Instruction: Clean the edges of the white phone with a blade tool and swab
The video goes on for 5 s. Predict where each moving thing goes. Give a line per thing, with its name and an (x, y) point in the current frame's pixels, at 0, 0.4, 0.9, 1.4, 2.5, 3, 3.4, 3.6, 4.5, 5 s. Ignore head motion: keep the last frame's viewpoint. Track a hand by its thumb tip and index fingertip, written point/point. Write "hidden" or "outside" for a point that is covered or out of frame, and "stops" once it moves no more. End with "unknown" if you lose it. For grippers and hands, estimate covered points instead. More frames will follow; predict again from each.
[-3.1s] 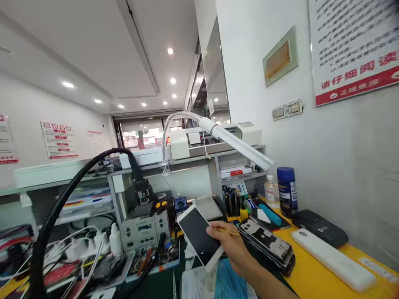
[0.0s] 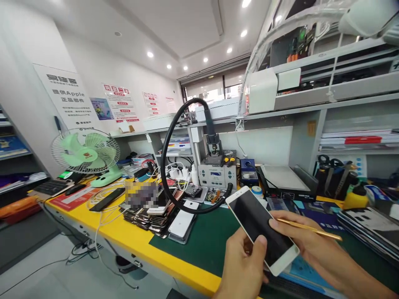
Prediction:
white phone with black screen: (261, 228) (197, 208) (158, 195) (159, 196) (163, 198) stops
white phone with silver back: (183, 219) (183, 219) (183, 219) (183, 219) (187, 216) (189, 225) (190, 228) (192, 225) (277, 208) (281, 228)
gold-handled blade tool: (305, 228) (311, 227) (309, 221) (322, 219) (313, 219) (313, 218) (315, 220) (316, 221) (327, 222) (356, 215)
right hand: (270, 218)/(264, 212) (273, 214)/(267, 215) (274, 207)/(269, 210) (282, 204)/(275, 206) (275, 205)/(271, 208) (276, 205)/(271, 208) (276, 204)/(272, 208) (277, 205)/(272, 208) (292, 212)/(292, 221) (302, 200)/(292, 200)

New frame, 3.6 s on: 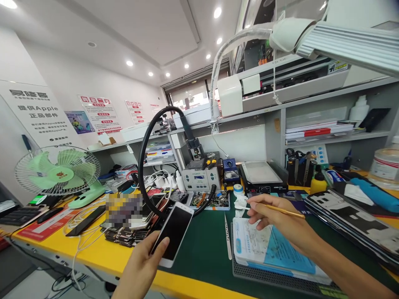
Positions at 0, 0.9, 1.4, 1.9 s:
white phone with silver back: (173, 233) (249, 203) (253, 220) (244, 222)
gold-handled blade tool: (279, 210) (288, 209) (304, 201) (280, 216)
left hand: (170, 237)/(173, 244) (237, 205)/(237, 199) (244, 222)/(250, 221) (248, 232)/(255, 226)
right hand: (247, 200)/(246, 204) (260, 205)/(261, 213) (265, 193)/(260, 194) (252, 220)/(247, 220)

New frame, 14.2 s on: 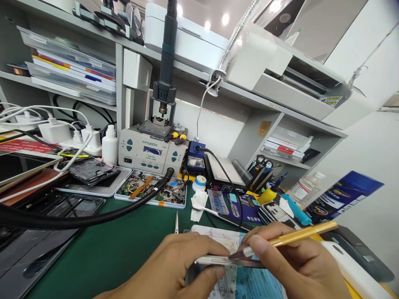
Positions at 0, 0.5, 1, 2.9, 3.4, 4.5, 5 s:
gold-handled blade tool: (287, 239) (282, 232) (273, 225) (270, 225) (289, 243) hidden hidden
left hand: (218, 271)/(242, 256) (217, 271)/(235, 253) unknown
right hand: (248, 236)/(244, 247) (245, 227)/(242, 245) (244, 224)/(245, 248) (252, 220)/(247, 239) (248, 244)/(241, 252) unknown

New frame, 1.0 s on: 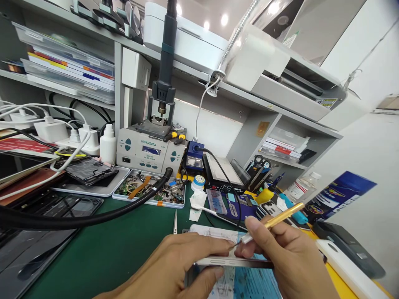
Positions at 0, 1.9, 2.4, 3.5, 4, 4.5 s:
gold-handled blade tool: (271, 224) (268, 224) (286, 242) hidden hidden (294, 247)
right hand: (242, 223)/(243, 247) (250, 219)/(246, 238) (246, 243)/(240, 251) unknown

